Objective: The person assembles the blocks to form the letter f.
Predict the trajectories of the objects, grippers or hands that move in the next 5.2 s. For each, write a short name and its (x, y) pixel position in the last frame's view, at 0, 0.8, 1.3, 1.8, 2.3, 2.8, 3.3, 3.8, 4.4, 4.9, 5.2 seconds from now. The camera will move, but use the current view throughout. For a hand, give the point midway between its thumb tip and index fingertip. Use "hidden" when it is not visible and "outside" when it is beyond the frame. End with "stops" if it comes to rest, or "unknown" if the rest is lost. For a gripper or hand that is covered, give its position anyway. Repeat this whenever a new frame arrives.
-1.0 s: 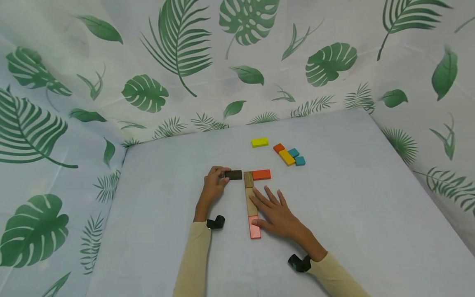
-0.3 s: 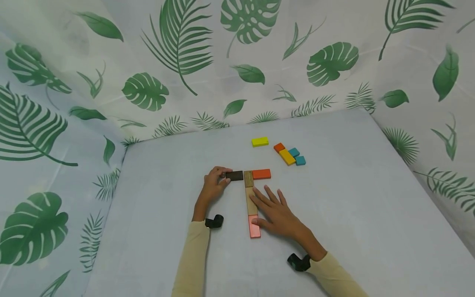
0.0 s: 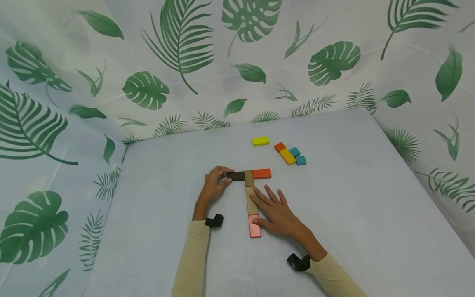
amber rectangular block: (287, 156) (287, 156) (287, 156) (287, 156) (287, 156) (287, 156) (287, 156) (282, 153) (266, 151) (248, 156) (248, 158)
left hand: (240, 175) (241, 175) (242, 174) (240, 176) (243, 180) (253, 186) stops

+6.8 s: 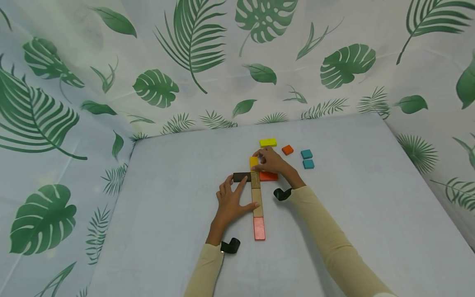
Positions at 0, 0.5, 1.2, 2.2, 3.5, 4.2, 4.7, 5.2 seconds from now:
bright yellow rectangular block: (268, 143) (268, 143) (268, 143) (268, 143) (259, 148) stops
right hand: (261, 164) (261, 163) (262, 163) (267, 150) (266, 146) (264, 149) stops

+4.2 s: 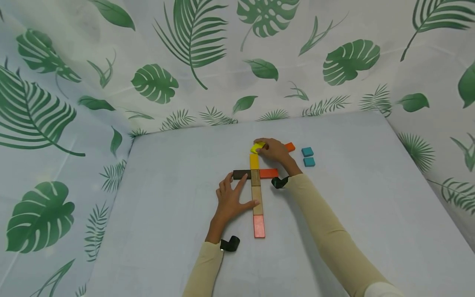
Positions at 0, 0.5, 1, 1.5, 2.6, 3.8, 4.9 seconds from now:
small orange square block: (290, 147) (290, 147) (290, 147) (290, 147) (290, 147) (270, 139) (267, 138)
right hand: (264, 146) (263, 147) (263, 147) (263, 147) (276, 138) stops

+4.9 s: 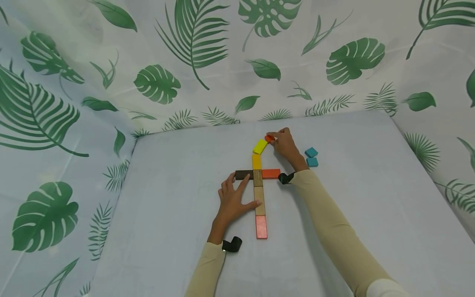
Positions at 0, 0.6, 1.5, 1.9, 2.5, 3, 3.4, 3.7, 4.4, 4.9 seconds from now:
small teal square block: (311, 152) (311, 152) (287, 149) (282, 140) (279, 136) stops
small teal square block: (312, 162) (312, 162) (312, 162) (312, 162) (312, 162) (312, 162) (312, 162) (312, 162) (311, 161) (305, 154)
right hand: (277, 139) (288, 134) (294, 149) (291, 141) (288, 137) (288, 137) (288, 138) (289, 136) (315, 162) (312, 155)

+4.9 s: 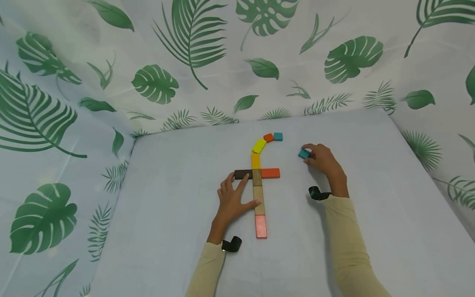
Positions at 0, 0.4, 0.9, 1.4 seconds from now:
small teal square block: (304, 153) (297, 146) (291, 139) (289, 137)
right hand: (311, 154) (305, 146) (300, 141) (297, 139)

